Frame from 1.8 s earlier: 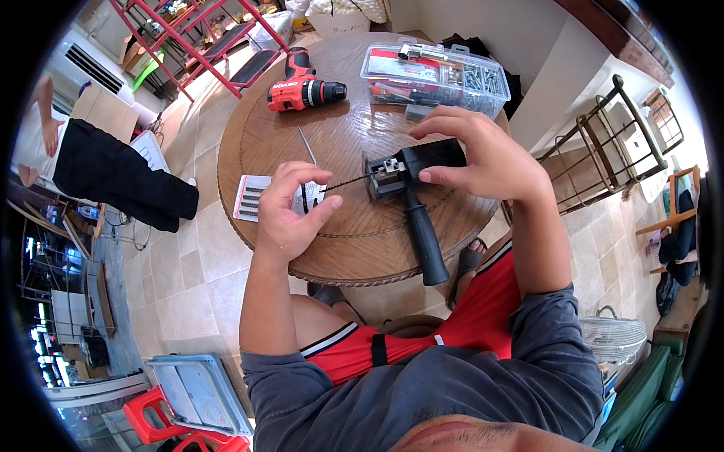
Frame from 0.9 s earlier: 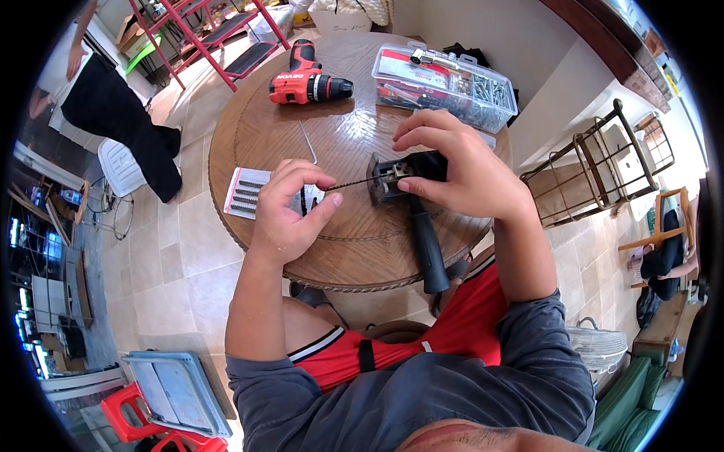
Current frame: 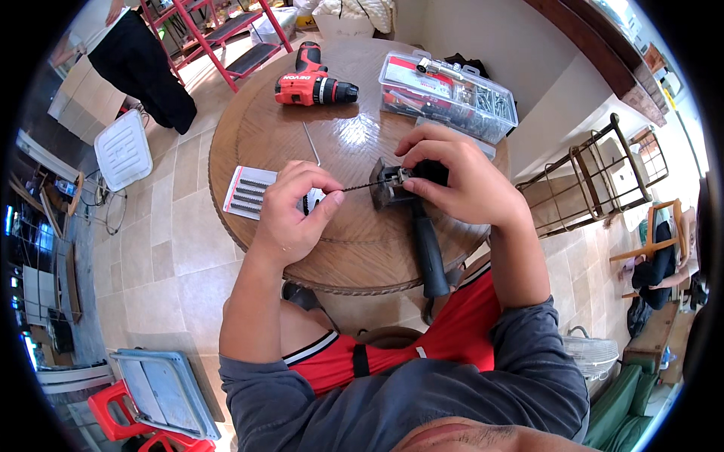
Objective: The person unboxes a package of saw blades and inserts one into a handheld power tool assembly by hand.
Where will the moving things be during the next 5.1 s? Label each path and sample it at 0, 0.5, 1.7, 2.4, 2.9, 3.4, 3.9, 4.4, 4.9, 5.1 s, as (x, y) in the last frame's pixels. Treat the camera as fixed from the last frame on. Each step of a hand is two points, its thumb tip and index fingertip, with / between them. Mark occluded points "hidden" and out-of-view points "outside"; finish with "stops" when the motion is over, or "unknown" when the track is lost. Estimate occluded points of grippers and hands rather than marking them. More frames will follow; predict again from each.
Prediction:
silver-blue saw blade: (360, 186) (347, 180) (319, 133) stops
black saw blade: (305, 205) (305, 205) (305, 205) (305, 190) (321, 210) (328, 211) (320, 190) (363, 184) (368, 188) (376, 190)
left hand: (339, 197)/(333, 190) (318, 190)/(312, 187) (288, 145)/(283, 142) (306, 208)/(291, 205) (305, 227)/(296, 226) (304, 228)/(299, 222) (327, 200)/(324, 191) (363, 193)/(359, 183) (366, 196)/(364, 191) (374, 201)/(373, 193)
right hand: (410, 184)/(411, 166) (413, 188)/(411, 162) (448, 153)/(451, 138) (468, 146)/(472, 148) (477, 155)/(482, 156) (476, 153)/(480, 154) (440, 178)/(447, 155) (414, 188)/(408, 165) (417, 184)/(413, 169) (418, 188)/(411, 173)

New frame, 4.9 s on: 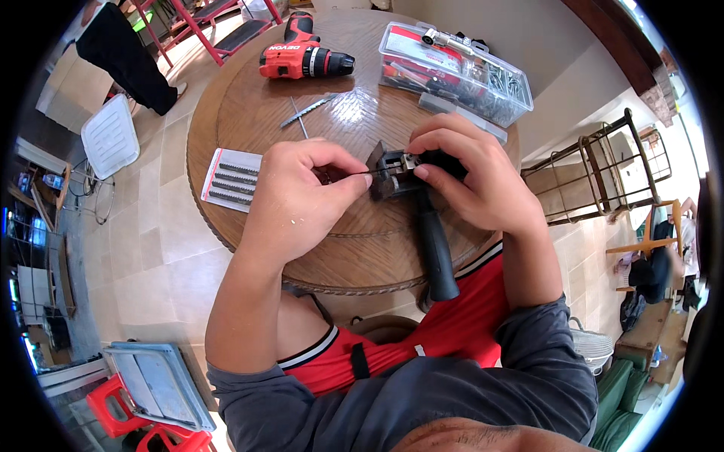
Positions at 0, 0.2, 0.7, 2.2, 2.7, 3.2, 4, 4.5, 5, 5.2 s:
black saw blade: (364, 173) (372, 176) (365, 178) (394, 182) stops
silver L-shaped hex key: (300, 119) (300, 119) (300, 119) (300, 119) (293, 107) (311, 86) (433, 122) (437, 123) (439, 129) (441, 135)
left hand: (362, 182)/(360, 176) (371, 188)/(369, 179) (351, 192)/(349, 184) (261, 135)/(257, 130) (279, 118)/(274, 119) (247, 111)/(262, 90) (407, 104)/(423, 92) (411, 103)/(423, 93) (414, 113)/(427, 103) (414, 117)/(431, 107)
right hand: (422, 170)/(417, 152) (422, 174)/(416, 157) (422, 179)/(413, 154) (475, 143)/(479, 120) (480, 144)/(485, 123) (484, 152)/(490, 122) (415, 149)/(409, 137) (421, 146)/(407, 132) (418, 154)/(413, 140) (421, 159)/(416, 146)

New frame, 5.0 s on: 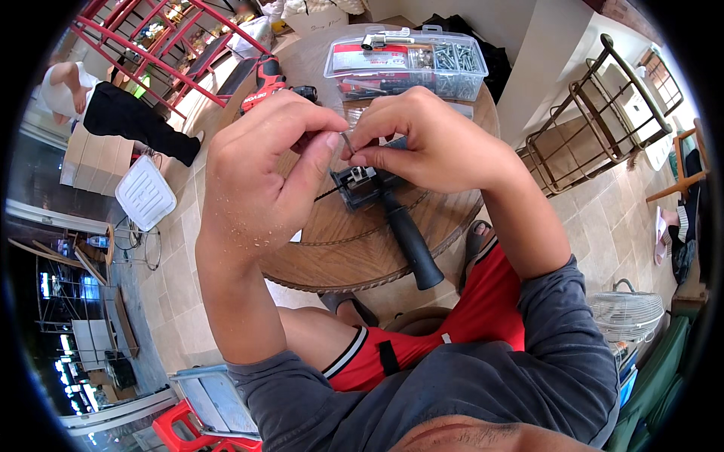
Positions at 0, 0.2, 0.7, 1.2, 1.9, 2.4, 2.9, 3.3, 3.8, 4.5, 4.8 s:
silver L-shaped hex key: (347, 142) (350, 147) (348, 142) (348, 141) (344, 135) (349, 136) (343, 154) (349, 148) (359, 161) (352, 150) (364, 141)
left hand: (325, 137)/(332, 125) (325, 141)/(332, 128) (323, 133)/(333, 122) (324, 136)/(331, 124) (325, 126)/(329, 116) (332, 136)/(331, 110) (334, 140)/(353, 125) (329, 144)/(341, 115) (336, 152)/(357, 142) (326, 157)/(351, 133) (342, 144)/(354, 119)
right hand: (362, 162)/(353, 151) (365, 165)/(358, 155) (363, 161)/(354, 152) (364, 159)/(351, 150) (363, 158)/(355, 149) (366, 160)/(355, 151) (355, 170)/(358, 155) (352, 180)/(363, 160) (358, 183)/(361, 164) (351, 178)/(373, 161) (349, 175)/(371, 158)

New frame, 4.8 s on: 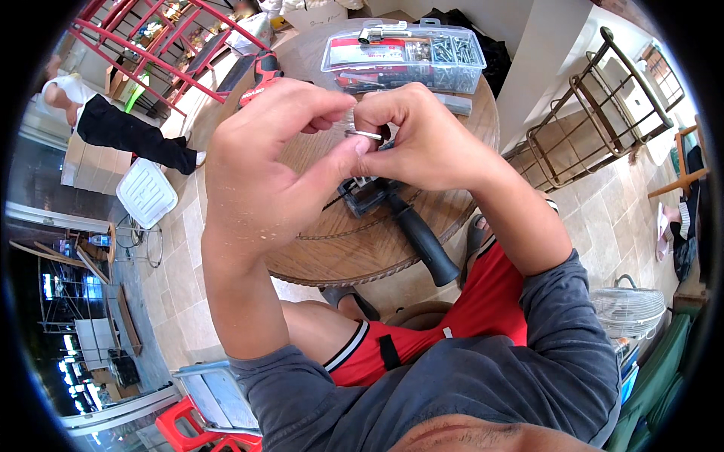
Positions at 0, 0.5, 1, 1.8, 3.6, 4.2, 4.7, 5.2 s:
black reciprocating saw attachment with handle: (387, 190) (387, 190) (387, 188) (379, 186) (372, 201) stops
silver L-shaped hex key: (361, 134) (364, 146) (359, 151) (347, 158) (376, 144) (329, 180) (359, 150) (318, 179)
left hand: (338, 137)/(349, 111) (356, 153)/(354, 126) (326, 145)/(353, 128) (331, 129)/(308, 136) (350, 144)/(354, 136) (306, 144)/(305, 140) (353, 163)/(355, 156) (293, 151)/(298, 146)
right hand: (346, 168)/(368, 151) (365, 166)/(357, 152) (359, 172)/(363, 159) (414, 178)/(385, 154) (408, 185)/(380, 167) (401, 178)/(384, 168) stops

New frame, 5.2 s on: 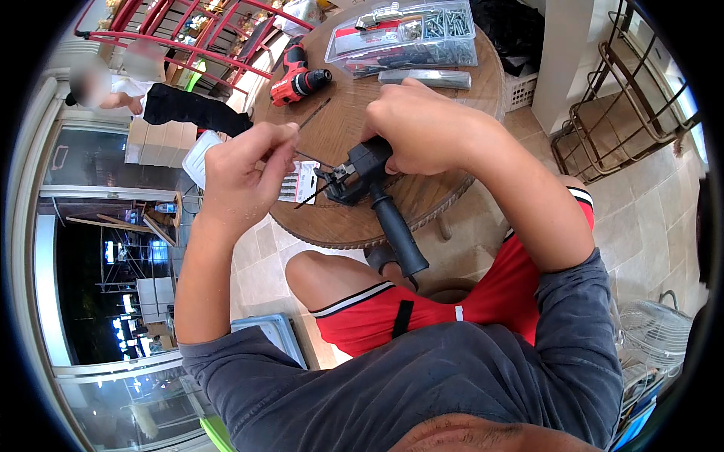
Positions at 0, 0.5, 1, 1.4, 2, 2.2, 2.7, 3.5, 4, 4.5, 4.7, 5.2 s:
black reciprocating saw attachment with handle: (369, 176) (371, 190) (373, 186) (373, 189) (370, 187) (372, 194) (365, 202) (364, 181) (366, 179) (366, 181) (368, 178) (364, 175)
silver L-shaped hex key: (310, 159) (286, 164) (305, 152) (306, 154) (292, 158) hidden hidden hidden hidden (315, 154) (316, 152) (317, 147)
left hand: (288, 139)/(292, 135) (297, 162)/(301, 149) (295, 139)/(287, 130) (287, 157)/(297, 142) (274, 151)/(286, 133) (284, 161)/(282, 145) (268, 178)/(270, 159) (305, 156)/(296, 142) (284, 137)/(286, 126) (294, 161)/(304, 149) (287, 158)/(294, 146) (288, 154)/(295, 144)
right hand: (398, 152)/(385, 144) (322, 173)/(316, 163) (325, 169)/(326, 158) (328, 170)/(326, 162) (321, 175)/(317, 168) (316, 177)/(311, 166) (308, 181)/(305, 170) (335, 163)/(344, 159) (333, 166)/(332, 160) (324, 169)/(331, 160) (324, 167)/(333, 158) (328, 161)/(327, 155)

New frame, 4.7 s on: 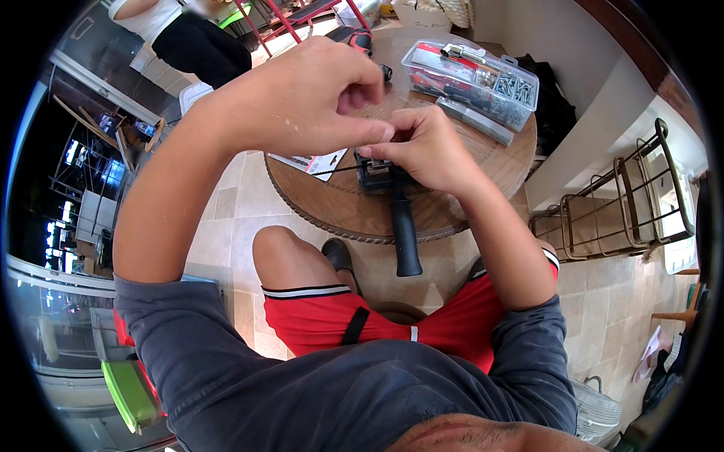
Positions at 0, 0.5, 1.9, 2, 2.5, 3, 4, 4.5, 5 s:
silver L-shaped hex key: (369, 132) (369, 128) (359, 118) (360, 124) (351, 108) (370, 102) (376, 117) (381, 113) (340, 118)
left hand: (349, 122)/(361, 115) (347, 120)/(360, 114) (354, 114)/(310, 117) (357, 108)/(315, 123) (359, 110)/(333, 122) (367, 109)/(341, 116) (362, 125)/(358, 122) (366, 129)/(366, 127) (343, 121)/(344, 123)
right hand: (362, 150)/(370, 146) (366, 147)/(365, 141) (364, 148)/(367, 144) (363, 147)/(366, 144) (361, 147)/(366, 143) (362, 146)/(367, 144) (366, 149)/(368, 148) (365, 152)/(367, 146) (390, 124)/(387, 100)

